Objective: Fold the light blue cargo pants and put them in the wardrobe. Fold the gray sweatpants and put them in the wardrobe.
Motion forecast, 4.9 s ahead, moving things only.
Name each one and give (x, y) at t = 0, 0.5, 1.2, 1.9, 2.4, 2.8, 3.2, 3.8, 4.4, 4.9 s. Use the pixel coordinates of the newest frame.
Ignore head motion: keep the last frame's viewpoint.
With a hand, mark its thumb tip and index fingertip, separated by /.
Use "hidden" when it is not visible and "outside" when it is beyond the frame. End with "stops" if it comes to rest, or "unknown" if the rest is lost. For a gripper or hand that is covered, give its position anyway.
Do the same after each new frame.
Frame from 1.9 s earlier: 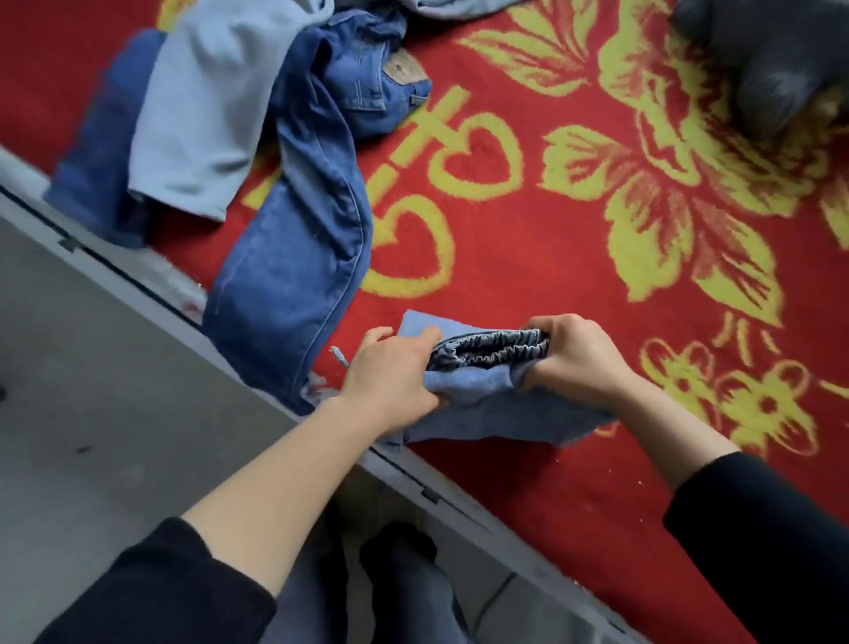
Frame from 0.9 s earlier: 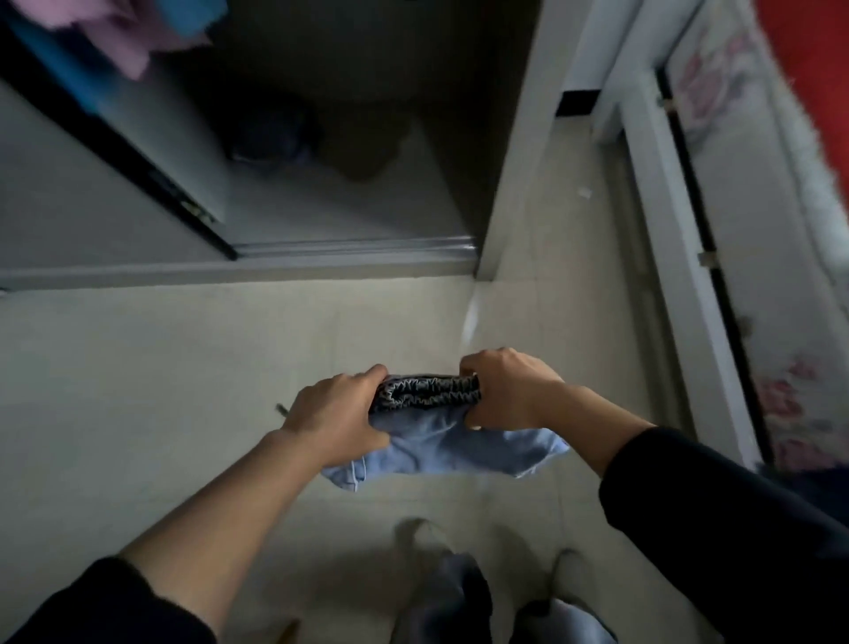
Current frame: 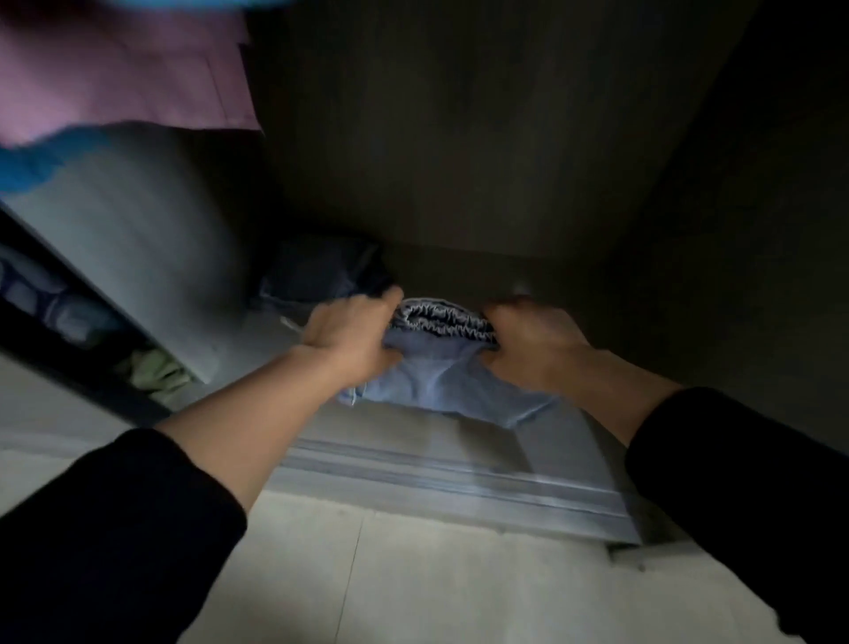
light blue cargo pants: (442, 365) (437, 347) (443, 282) (449, 272) (449, 272) hidden hidden hidden hidden hidden
left hand: (396, 338)/(395, 299) (378, 407)/(390, 381) (408, 317)/(403, 284) (459, 377)/(461, 347) unknown
right hand: (479, 340)/(484, 322) (458, 395)/(455, 373) (446, 336)/(467, 309) (509, 402)/(534, 370) unknown

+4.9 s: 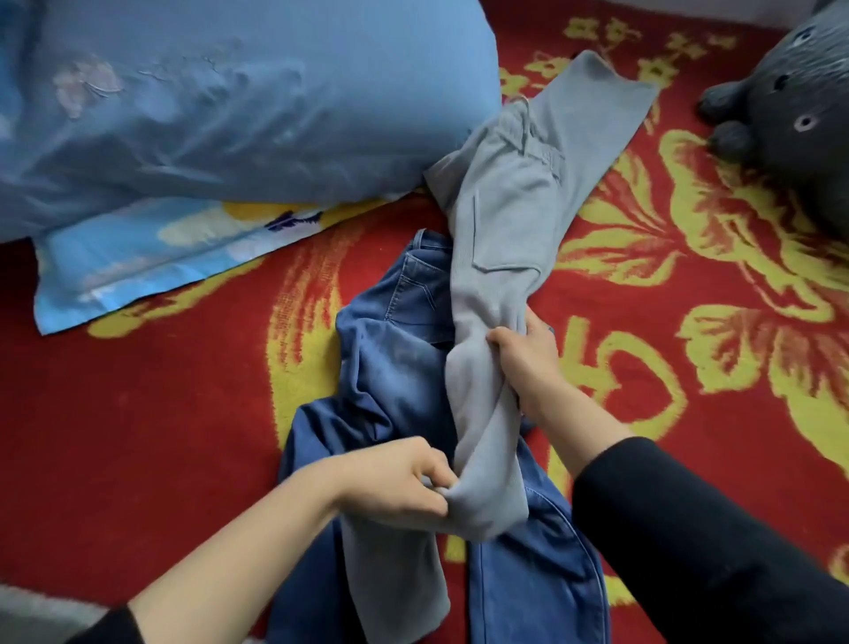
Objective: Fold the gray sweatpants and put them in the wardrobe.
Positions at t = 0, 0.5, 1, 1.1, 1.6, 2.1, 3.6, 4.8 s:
gray sweatpants: (494, 305) (492, 418) (490, 425) (488, 428) (449, 469) (527, 558) hidden outside
left hand: (433, 507)/(417, 503) (451, 378)/(410, 354) (467, 411)/(481, 383) (462, 435)/(468, 424) (350, 553)/(377, 556) outside unknown
right hand: (492, 334)/(489, 310) outside (556, 408)/(545, 361) (556, 410)/(543, 347) (506, 405)/(417, 351) (656, 552)/(591, 517) unknown

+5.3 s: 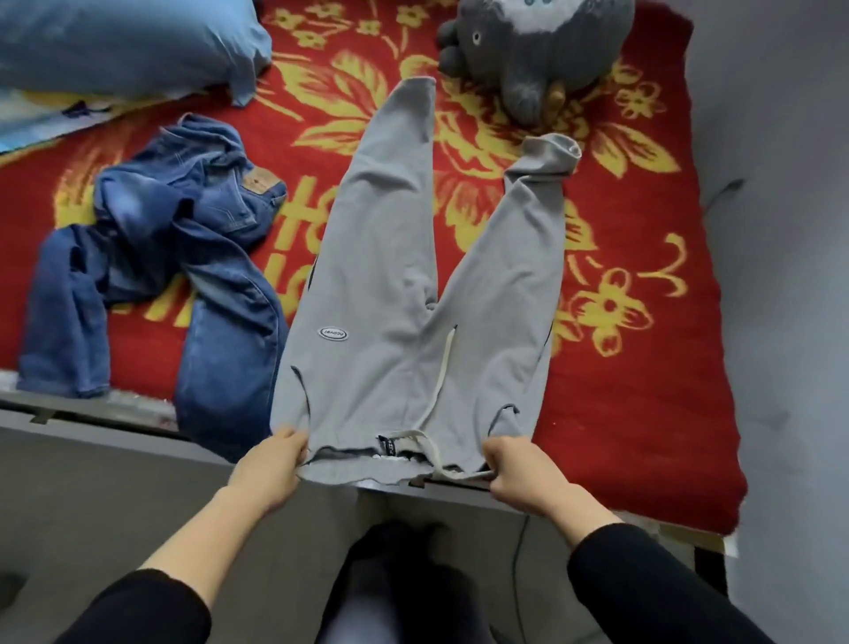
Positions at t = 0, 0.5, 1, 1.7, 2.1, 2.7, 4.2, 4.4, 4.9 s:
gray sweatpants: (422, 325) (424, 325) (418, 333) (424, 320) (415, 306) (394, 268) (394, 257) (415, 258) (504, 271)
left hand: (285, 466)/(295, 459) (376, 456)/(377, 473) (365, 484)/(358, 492) (513, 345)/(511, 308) (482, 290)/(479, 259) (382, 224)/(344, 186) (351, 199)/(346, 196) (408, 199)/(399, 180) (521, 215)/(515, 218)
right hand: (505, 474)/(502, 469) (462, 463)/(468, 459) (467, 468)/(473, 468) (539, 270)/(549, 273) (559, 266)/(578, 249) (410, 199)/(418, 177) (435, 175)/(440, 170) (494, 165)/(498, 159) (572, 160)/(568, 160)

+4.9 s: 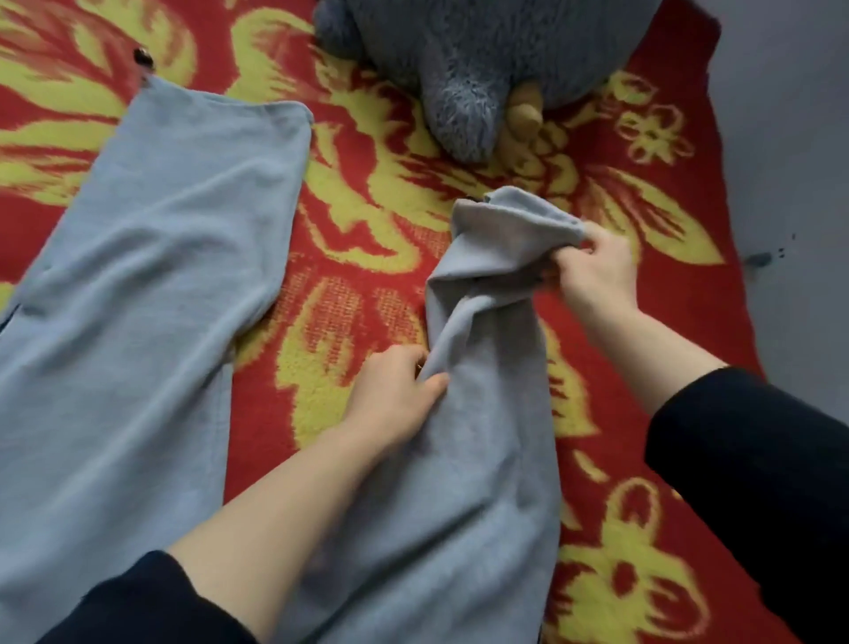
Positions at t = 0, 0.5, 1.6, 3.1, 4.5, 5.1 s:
gray sweatpants: (398, 518) (396, 498) outside outside (99, 413) (122, 407)
left hand: (445, 369)/(431, 374) (406, 336)/(406, 344) outside outside outside outside
right hand: (557, 259)/(547, 255) (511, 307)/(521, 323) (502, 536)/(520, 565) outside (90, 97)/(144, 100) (139, 159)/(175, 164)

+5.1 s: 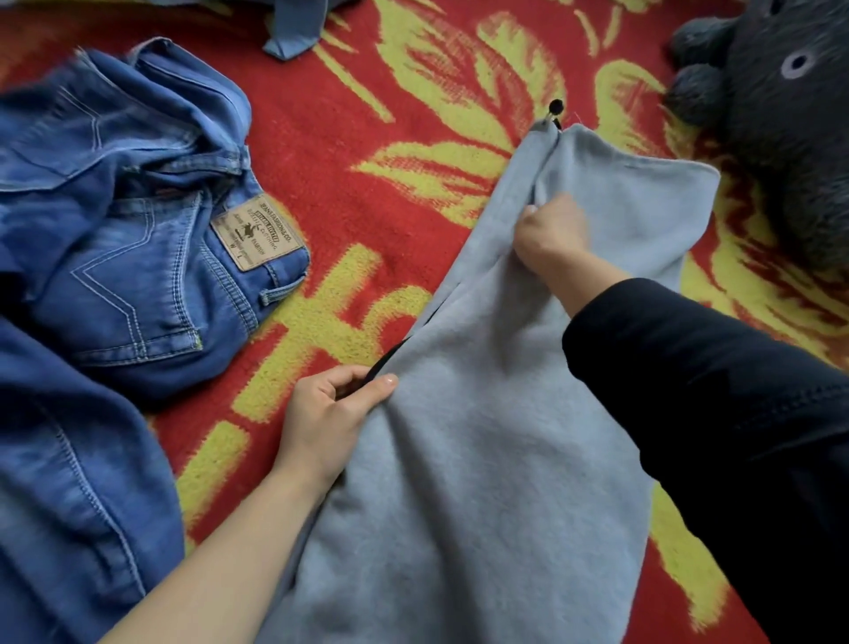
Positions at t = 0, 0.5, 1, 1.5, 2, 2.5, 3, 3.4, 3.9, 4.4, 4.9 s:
gray sweatpants: (497, 432) (476, 455) (441, 565) outside outside outside outside outside outside (490, 584) (512, 564)
left hand: (394, 378)/(398, 384) (379, 374)/(382, 382) (256, 562)/(260, 550) outside outside outside unknown
right hand: (541, 200)/(550, 206) (473, 250)/(504, 227) (410, 578)/(415, 491) outside outside unknown

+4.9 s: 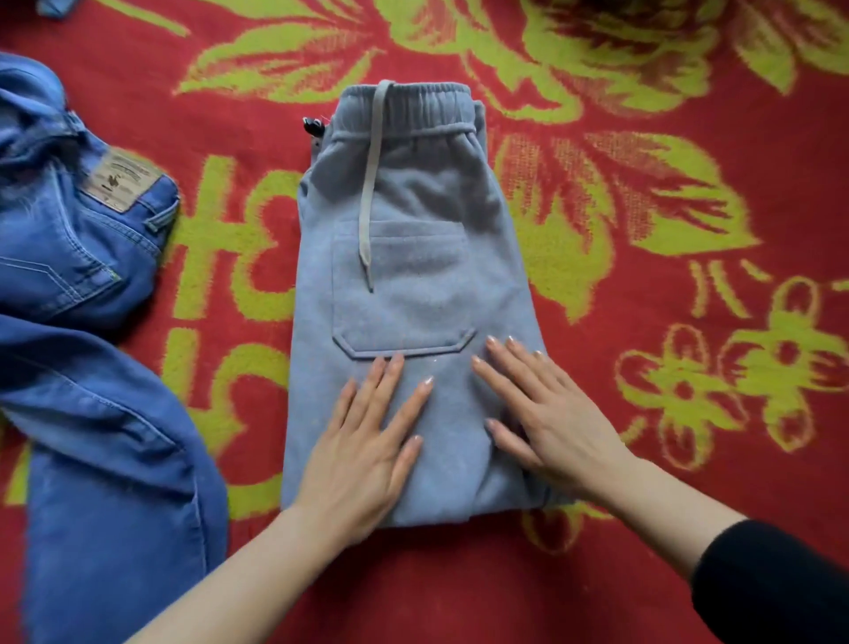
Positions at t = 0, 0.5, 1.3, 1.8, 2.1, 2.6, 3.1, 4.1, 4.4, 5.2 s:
gray sweatpants: (411, 325) (418, 321) (418, 319) (465, 493) (493, 564) (460, 457) (451, 450) outside outside outside
left hand: (414, 436)/(419, 375) (343, 454)/(306, 405) (344, 498)/(387, 428) (364, 619)/(403, 581) outside/(416, 629) (382, 373)/(380, 326) (416, 380)/(400, 311) outside outside outside
right hand: (488, 420)/(479, 356) (528, 460)/(548, 478) (503, 471)/(472, 431) (553, 552)/(570, 555) (582, 566)/(604, 563) (524, 349)/(513, 332) (496, 370)/(467, 333) outside outside outside

